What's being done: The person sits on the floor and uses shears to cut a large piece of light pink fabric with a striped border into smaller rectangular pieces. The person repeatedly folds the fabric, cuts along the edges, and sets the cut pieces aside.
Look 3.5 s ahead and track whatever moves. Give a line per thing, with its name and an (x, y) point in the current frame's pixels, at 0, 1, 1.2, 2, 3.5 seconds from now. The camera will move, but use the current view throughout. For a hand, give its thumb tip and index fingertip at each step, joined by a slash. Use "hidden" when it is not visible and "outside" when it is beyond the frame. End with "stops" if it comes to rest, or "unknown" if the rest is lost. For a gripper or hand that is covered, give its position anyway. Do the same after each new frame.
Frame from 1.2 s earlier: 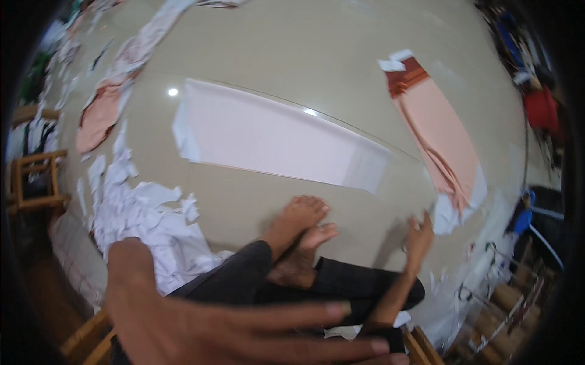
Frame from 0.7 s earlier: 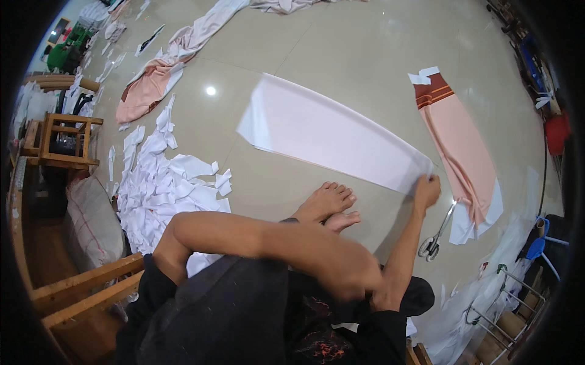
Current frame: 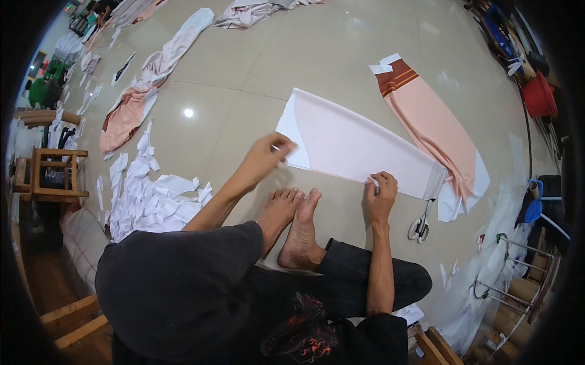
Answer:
folded light pink fabric piece: (358, 146) (329, 128) (334, 130) stops
left hand: (296, 153)/(293, 153) (276, 144)/(270, 147) (278, 144)/(272, 146) (278, 144)/(275, 145) (281, 151)/(276, 141)
right hand: (372, 183)/(375, 177) (358, 177)/(360, 174) (354, 177)/(357, 174) (353, 176)/(355, 174) (363, 173)/(367, 170)

